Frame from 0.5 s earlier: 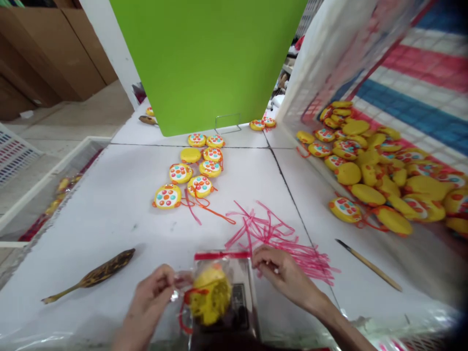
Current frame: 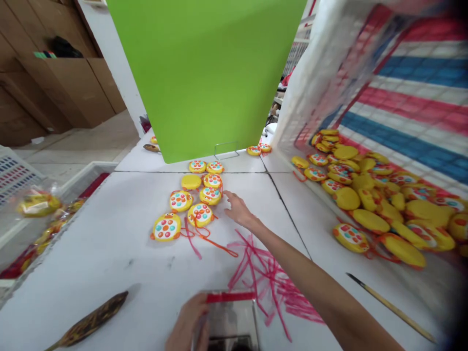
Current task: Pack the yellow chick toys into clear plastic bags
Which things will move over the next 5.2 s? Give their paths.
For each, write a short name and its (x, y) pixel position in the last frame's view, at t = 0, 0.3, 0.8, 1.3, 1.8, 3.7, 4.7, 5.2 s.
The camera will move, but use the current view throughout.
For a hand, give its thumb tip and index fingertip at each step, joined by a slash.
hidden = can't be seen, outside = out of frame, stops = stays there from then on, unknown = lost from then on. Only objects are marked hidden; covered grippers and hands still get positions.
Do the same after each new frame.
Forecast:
yellow chick toy: (211, 195) (209, 195) (229, 252) (232, 282) (228, 283) (266, 324) (239, 313) (232, 292)
clear plastic bag with red strip: (231, 324) (231, 324) (231, 324) (231, 324) (231, 324) outside outside outside
right hand: (226, 210)/(221, 191) (214, 204)/(211, 189) (237, 262)/(234, 250) (234, 298)/(235, 272) (233, 277)/(232, 265) (274, 328)/(254, 297) (252, 303)/(243, 278) (242, 306)/(238, 275)

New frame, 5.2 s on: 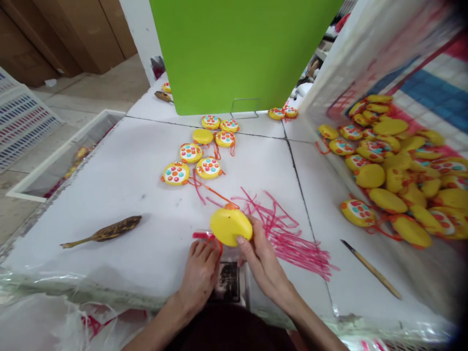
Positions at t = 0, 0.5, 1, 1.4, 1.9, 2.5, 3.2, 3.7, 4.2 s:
yellow chick toy: (231, 226) (224, 246) (224, 290) (222, 285) (220, 284) (219, 286) (223, 278) stops
clear plastic bag with red strip: (225, 276) (215, 277) (214, 275) (214, 273) (213, 273) (210, 277) (218, 273) stops
left hand: (217, 255)/(221, 256) (197, 245)/(199, 242) (196, 245)/(195, 243) (209, 248)/(213, 250) (192, 251)/(194, 248) (207, 252)/(216, 250) (202, 253)/(201, 256) (200, 254)/(198, 256) (194, 256)/(193, 266)
right hand: (238, 239)/(238, 217) (236, 250)/(230, 229) (225, 266)/(220, 270) (222, 261)/(220, 264) (220, 260)/(217, 264) (205, 251)/(201, 251) (295, 267)/(298, 271) (233, 250)/(235, 249) (251, 255)/(243, 262)

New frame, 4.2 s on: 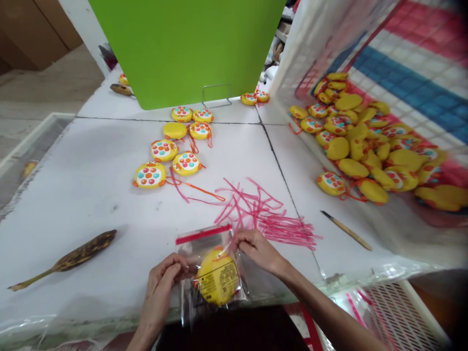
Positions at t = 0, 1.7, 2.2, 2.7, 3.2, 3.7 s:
yellow chick toy: (186, 163) (186, 160) (215, 216) (222, 236) (250, 197) (276, 182)
left hand: (184, 260)/(184, 270) (186, 170)/(192, 155) (214, 226)/(217, 207) (231, 243)/(227, 229) (206, 212)/(204, 200) (184, 191)/(188, 191)
right hand: (243, 244)/(235, 253) (298, 236)/(283, 233) (249, 224)/(247, 210) (224, 243)/(222, 232) (268, 186)/(257, 187) (284, 186)/(276, 182)

